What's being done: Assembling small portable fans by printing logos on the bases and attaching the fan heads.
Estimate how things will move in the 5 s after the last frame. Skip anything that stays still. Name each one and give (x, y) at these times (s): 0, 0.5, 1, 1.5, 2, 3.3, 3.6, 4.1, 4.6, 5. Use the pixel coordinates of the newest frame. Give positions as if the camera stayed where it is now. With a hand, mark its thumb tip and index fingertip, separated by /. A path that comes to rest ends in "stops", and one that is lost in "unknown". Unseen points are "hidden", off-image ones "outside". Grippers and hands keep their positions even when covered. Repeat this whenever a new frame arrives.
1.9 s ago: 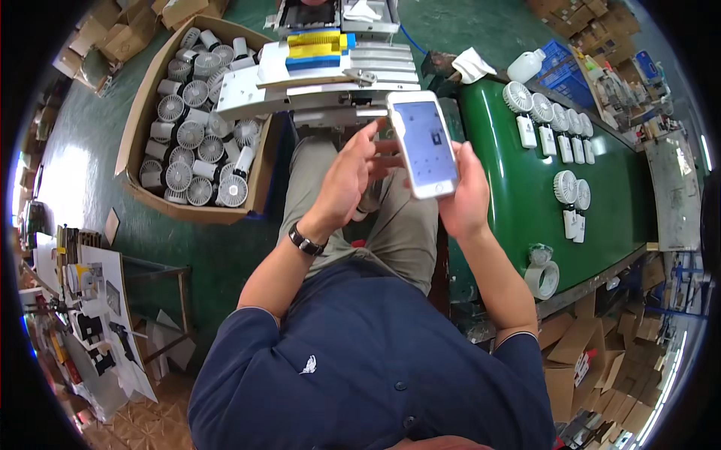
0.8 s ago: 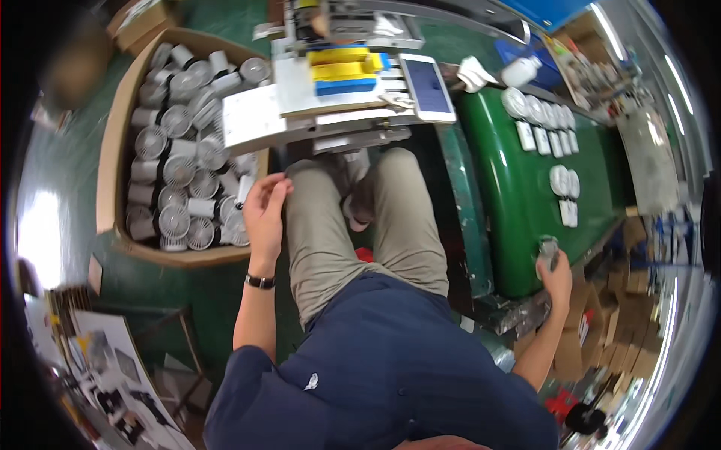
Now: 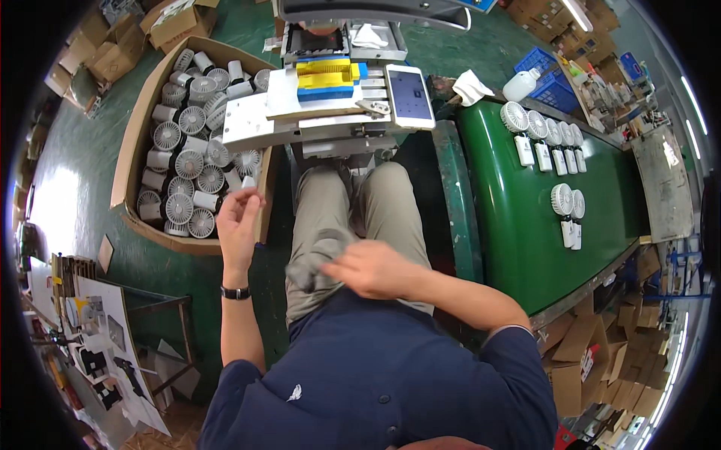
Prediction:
roll of clear tape with crumpled end: (327, 252) (321, 266) (327, 264) (327, 264) (327, 264) (327, 264) (330, 265) (330, 244) (329, 266) (330, 263)
white portable fan: hidden hidden (190, 169) (164, 171) (321, 185) (299, 79) stops
left hand: (254, 201)/(256, 193) (313, 252)/(316, 248) (205, 173)/(192, 161) (182, 182)/(153, 165) (288, 260)/(288, 183) (288, 98)/(264, 59) (298, 116)/(287, 73) (304, 269)/(297, 245) (313, 289)/(304, 259) (314, 287)/(310, 255)
right hand: (343, 277)/(324, 265) (338, 275)/(330, 264) (361, 239)/(349, 234) (378, 225)/(366, 213) (354, 198)/(354, 141) (373, 213)/(364, 190) (358, 283)/(339, 278) (350, 264)/(347, 256) (426, 107)/(451, 88) (381, 95)/(429, 90)

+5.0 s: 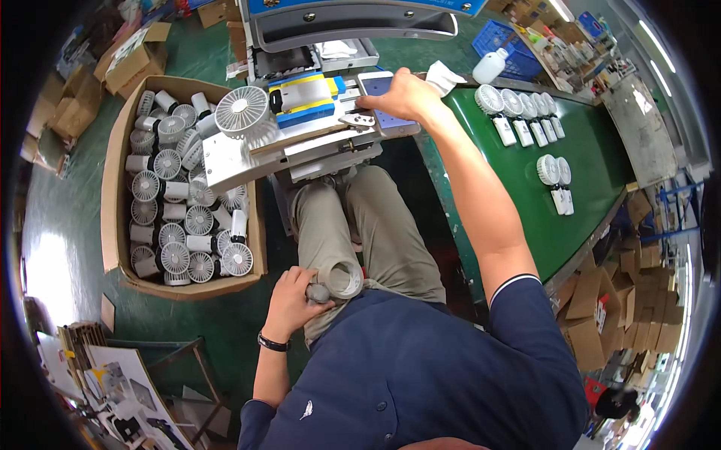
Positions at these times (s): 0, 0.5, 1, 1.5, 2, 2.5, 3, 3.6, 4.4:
white smartphone: (386, 101) (388, 100) (411, 109) (546, 311) (544, 309) (542, 306) hidden hidden hidden
roll of clear tape with crumpled end: (340, 278) (339, 278) (345, 277) (351, 274) (348, 245) (418, 130) (396, 82) (390, 68) (384, 67)
left hand: (329, 305)/(319, 274) (327, 304)/(316, 274) (328, 301)/(320, 274) (332, 288)/(322, 269) (304, 248)/(298, 239) (270, 182)/(251, 166) (263, 116)/(229, 117) (269, 86)/(239, 93) (269, 82)/(242, 84)
right hand: (360, 102)/(405, 89) (366, 102)/(405, 96) (393, 112)/(422, 117) (534, 298)/(545, 305) (502, 280)/(531, 236) (417, 136)/(417, 107) (407, 84)/(400, 77) (400, 72)/(393, 69) (400, 71)/(397, 66)

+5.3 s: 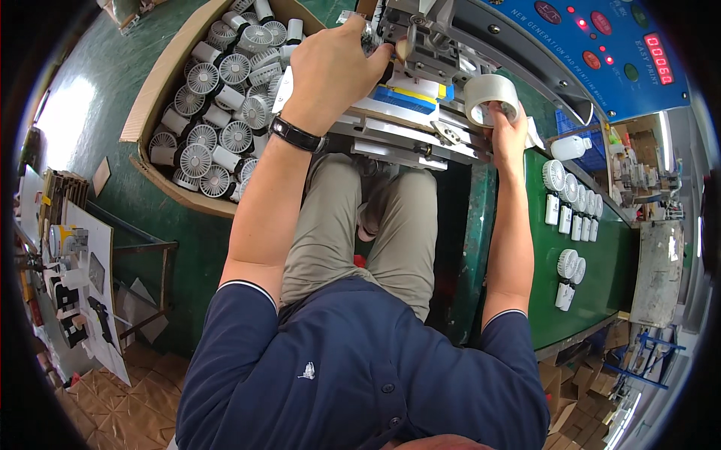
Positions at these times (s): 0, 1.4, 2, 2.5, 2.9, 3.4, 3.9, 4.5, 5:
roll of clear tape with crumpled end: (491, 99) (365, 264) stops
white portable fan: (394, 74) (394, 74) (394, 74) (394, 74) (394, 74) (394, 74) (379, 69) (550, 226) (555, 303)
white portable fan: hidden (266, 108) (243, 157) (339, 189) (364, 204) (331, 193) (227, 171) (357, 69) (321, 50)
left hand: (385, 48)/(355, 39) (255, 125)/(256, 98) (193, 171)/(190, 158) (297, 197)/(290, 160) (361, 245)/(316, 174) (317, 229)/(290, 155) (213, 213)/(188, 155) (335, 86)/(328, 31) (325, 74)/(317, 22)
right hand: (494, 108)/(492, 101) (374, 241)/(386, 212) (371, 219)/(375, 175) (360, 195)/(382, 165) (401, 172)/(407, 164) (457, 143)/(451, 130) (431, 95)/(436, 74) (564, 265)/(569, 252) (547, 336)/(552, 334)

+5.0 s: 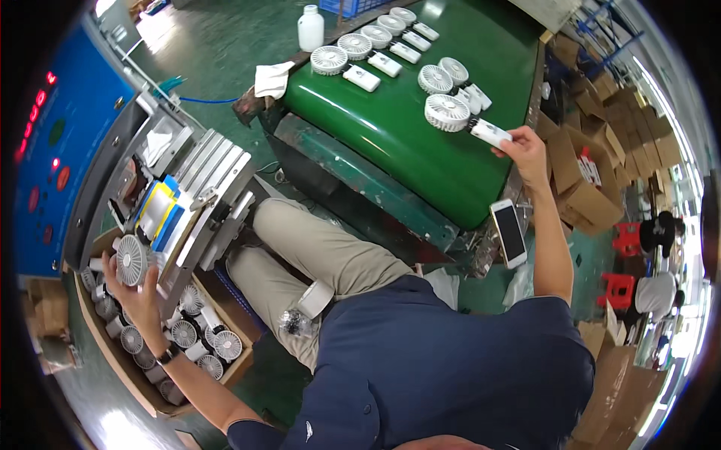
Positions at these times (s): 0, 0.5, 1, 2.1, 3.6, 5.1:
white portable fan: (469, 121) (434, 105) (434, 102) (425, 103) stops
white portable fan: (143, 234) (144, 236) (144, 236) (171, 200) (425, 131) (413, 123)
white portable fan: (221, 335) (221, 334) (222, 336) (151, 384) (143, 236) (146, 236)
white portable fan: (169, 326) (169, 326) (169, 326) hidden hidden (185, 353)
left hand: (147, 266)/(109, 253) (210, 339)/(193, 337) (235, 344)/(218, 343) (168, 406)/(147, 396) (131, 254)/(117, 252) (197, 351)/(183, 354)
right hand: (504, 147)/(506, 139) (457, 131)/(464, 126) (456, 127)/(463, 122) (185, 195)/(167, 177) (458, 154)/(462, 144) (424, 141)/(426, 129)

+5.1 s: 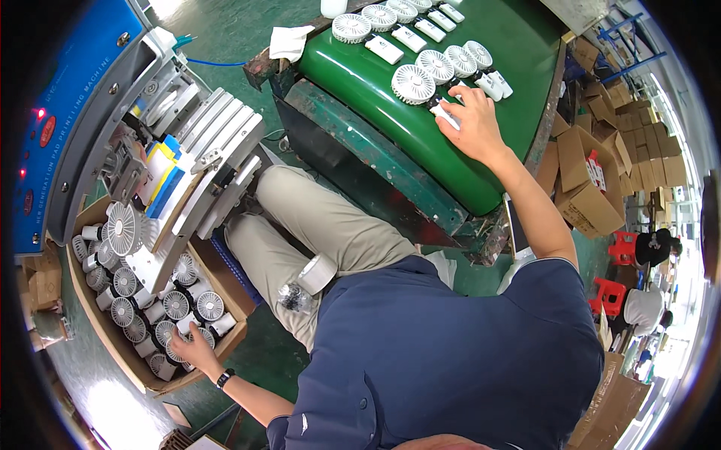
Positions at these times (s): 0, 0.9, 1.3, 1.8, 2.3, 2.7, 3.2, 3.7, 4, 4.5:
white portable fan: (141, 205) (141, 205) (141, 205) (141, 205) (142, 197) (127, 194) (504, 27) (493, 50) (486, 52) (486, 52)
white portable fan: (177, 328) (177, 329) (177, 329) (157, 340) (153, 349) (129, 325) (132, 205) (141, 197) (137, 206) (137, 204)
left hand: (189, 324)/(175, 327) (190, 342)/(168, 337) (185, 336)/(170, 340) (144, 375)/(140, 365) (157, 379)/(143, 363) (148, 357)/(130, 341) (131, 231)/(107, 222) (151, 228)/(116, 222) (152, 226)/(107, 223) (156, 329)/(145, 337)
right hand: (440, 118)/(443, 107) (448, 116)/(444, 107) (448, 117)/(445, 109) (346, 113)/(327, 85) (178, 154)/(166, 138) (171, 153)/(161, 129) (523, 56)/(525, 53) (511, 70)/(513, 66) (482, 47)/(486, 37) (385, 156)/(376, 147)

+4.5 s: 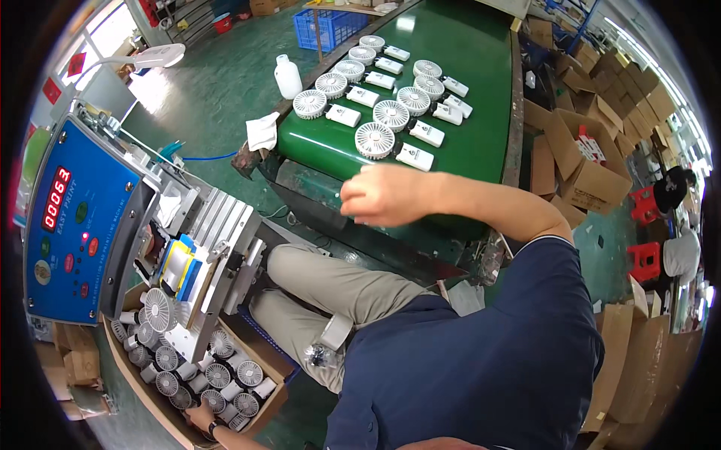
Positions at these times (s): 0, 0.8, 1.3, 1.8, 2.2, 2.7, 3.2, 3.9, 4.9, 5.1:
white portable fan: (167, 288) (167, 288) (167, 288) (167, 288) (167, 288) (167, 288) (167, 288) (167, 288) (381, 57) (462, 50)
white portable fan: hidden hidden (204, 419) (193, 420) (190, 417) (194, 420) (192, 421) (188, 424) (161, 298) (162, 297)
left hand: (201, 400)/(191, 408) (213, 428)/(198, 425) (202, 424)/(193, 428) (200, 427)/(196, 434) (197, 426)/(197, 433) (202, 432)/(199, 439) (201, 430)/(196, 434) (200, 445)/(196, 436) (149, 314)/(143, 316) (147, 315)/(146, 315)
right hand: (361, 216)/(350, 210) (467, 86)/(456, 74) (460, 89)/(449, 83) (456, 86)/(449, 85) (453, 86)/(448, 87) (454, 84)/(449, 85) (459, 83)/(454, 81) (223, 230)/(205, 222) (422, 74)/(426, 65) (479, 66)/(485, 67)

